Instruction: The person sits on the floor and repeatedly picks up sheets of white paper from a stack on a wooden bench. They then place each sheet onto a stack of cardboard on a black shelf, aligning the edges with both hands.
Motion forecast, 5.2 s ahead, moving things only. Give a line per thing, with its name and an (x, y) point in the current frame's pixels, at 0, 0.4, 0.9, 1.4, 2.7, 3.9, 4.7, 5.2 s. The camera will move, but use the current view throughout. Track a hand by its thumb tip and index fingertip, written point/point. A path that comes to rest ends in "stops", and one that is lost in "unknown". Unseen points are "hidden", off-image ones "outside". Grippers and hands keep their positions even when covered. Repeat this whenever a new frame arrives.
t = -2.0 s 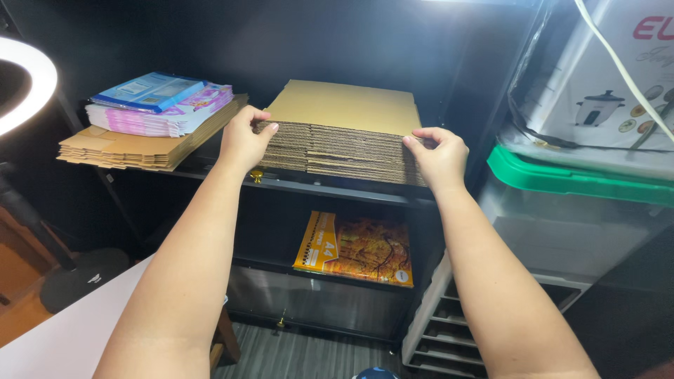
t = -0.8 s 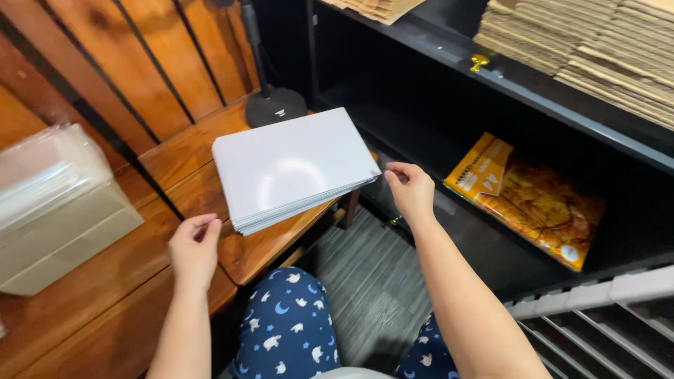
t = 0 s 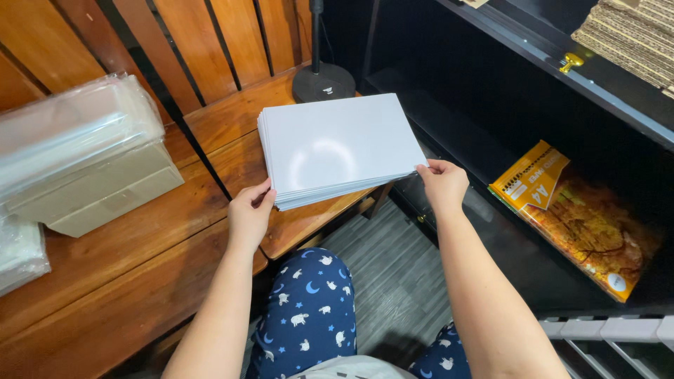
glossy white paper sheet: (339, 143) (340, 143) (341, 157) (340, 158) (403, 126) outside outside outside
left hand: (274, 192)/(268, 179) (272, 191)/(268, 181) (258, 184)/(254, 180) (263, 176)/(261, 180) (266, 141)/(271, 114) outside outside outside
right hand: (420, 168)/(428, 163) (421, 160)/(430, 155) (407, 197)/(418, 179) (407, 202)/(417, 188) (514, 173)/(504, 142) outside outside outside

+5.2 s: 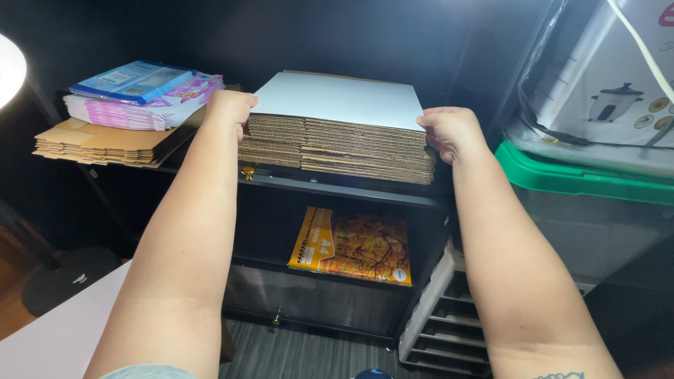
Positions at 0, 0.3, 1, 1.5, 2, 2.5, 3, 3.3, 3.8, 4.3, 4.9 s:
glossy white paper sheet: (65, 335) (65, 335) (65, 335) (65, 335) (65, 335) (65, 335) (65, 335) (65, 335) (65, 335) (62, 361) (55, 359)
left hand: (255, 101)/(248, 94) (260, 103)/(254, 96) (231, 101)/(229, 105) (88, 329)/(85, 324) outside outside outside outside outside outside outside
right hand: (413, 123)/(420, 115) (416, 126)/(420, 116) (427, 111)/(423, 93) (295, 223)/(288, 216) (204, 327)/(195, 316) (178, 351)/(171, 332) (181, 358)/(171, 331) (179, 359)/(171, 331) stops

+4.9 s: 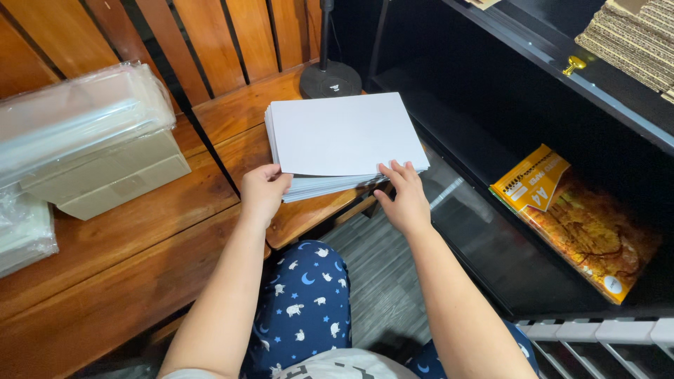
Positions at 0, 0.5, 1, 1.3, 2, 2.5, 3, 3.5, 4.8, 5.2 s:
glossy white paper sheet: (344, 135) (346, 131) (345, 133) (347, 133) (346, 144) (346, 170) (348, 177) (362, 155) outside outside
left hand: (289, 179)/(286, 168) (279, 147)/(292, 146) (290, 160)/(276, 144) (290, 161)/(277, 145) (284, 168)/(271, 154) (277, 199)/(266, 180) (278, 198)/(269, 181) (279, 152)/(272, 132) outside outside
right hand: (375, 194)/(380, 167) (375, 195)/(380, 169) (328, 196)/(324, 191) (385, 164)/(381, 167) (424, 165)/(430, 158) (425, 213)/(430, 204) (420, 211)/(425, 202) (445, 198)/(450, 181) outside outside

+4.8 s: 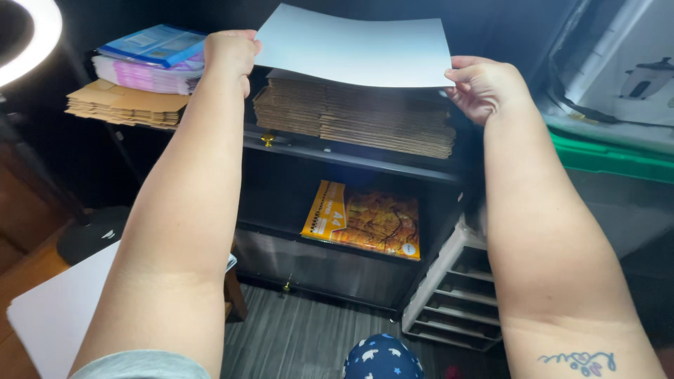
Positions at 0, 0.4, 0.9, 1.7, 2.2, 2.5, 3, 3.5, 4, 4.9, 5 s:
glossy white paper sheet: (356, 51) (365, 61) (363, 68) (364, 68) (362, 69) (362, 69) (350, 81) stops
glossy white paper sheet: (63, 314) (63, 314) (63, 314) (63, 314) (63, 314) (63, 314) (63, 314) (63, 314) (63, 314) (122, 291) (122, 291)
left hand: (254, 48)/(259, 34) (273, 52)/(276, 37) (275, 57)/(279, 49) (301, 79)/(284, 65) (300, 78)/(285, 69) (295, 77)/(283, 69) (212, 138)/(206, 115) (17, 373)/(14, 363) outside outside outside
right hand: (448, 76)/(450, 61) (449, 81)/(453, 69) (446, 87)/(449, 80) (428, 106)/(442, 98) (426, 103)/(438, 102) (427, 102)/(436, 105) (389, 95)/(398, 83) (237, 239)/(233, 230) (198, 323)/(183, 300) stops

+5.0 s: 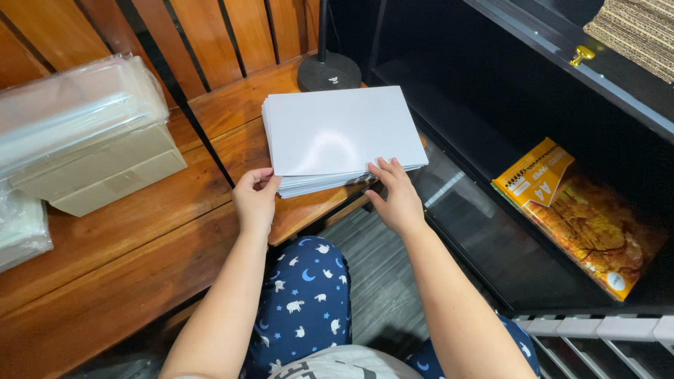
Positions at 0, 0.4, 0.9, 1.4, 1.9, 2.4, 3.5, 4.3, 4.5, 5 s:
glossy white paper sheet: (343, 132) (344, 127) (352, 123) (343, 136) (337, 150) (344, 152) (362, 148) outside outside outside
left hand: (281, 178)/(274, 172) (284, 165)/(285, 155) (291, 153)/(275, 142) (275, 168)/(261, 152) (262, 183)/(250, 167) (263, 183)/(250, 165) (262, 167)/(254, 138) outside outside outside
right hand: (366, 195)/(369, 166) (366, 192)/(369, 168) (349, 164)/(341, 163) (412, 161)/(422, 155) (403, 180)/(411, 177) (399, 180)/(406, 180) (422, 182)/(420, 163) outside outside outside

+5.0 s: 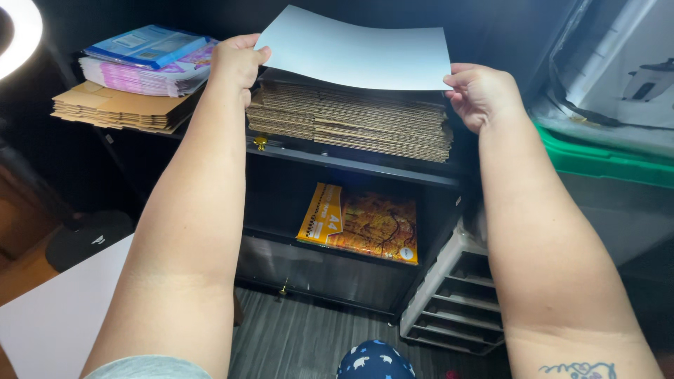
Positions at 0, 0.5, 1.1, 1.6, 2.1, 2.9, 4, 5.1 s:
glossy white paper sheet: (356, 55) (356, 64) (359, 70) (355, 71) (356, 72) (359, 82) hidden hidden
glossy white paper sheet: (61, 314) (61, 314) (61, 314) (61, 314) (61, 314) (61, 314) (61, 314) outside
left hand: (269, 50)/(259, 37) (275, 58)/(266, 44) (280, 67)/(274, 63) (288, 79)/(269, 69) (278, 81)/(269, 72) (134, 278)/(128, 268) outside outside
right hand: (446, 80)/(450, 68) (445, 89)/(447, 79) (438, 93)/(446, 83) (424, 104)/(439, 102) (425, 104)/(438, 104) (339, 173)/(333, 170) (191, 340)/(175, 311) outside

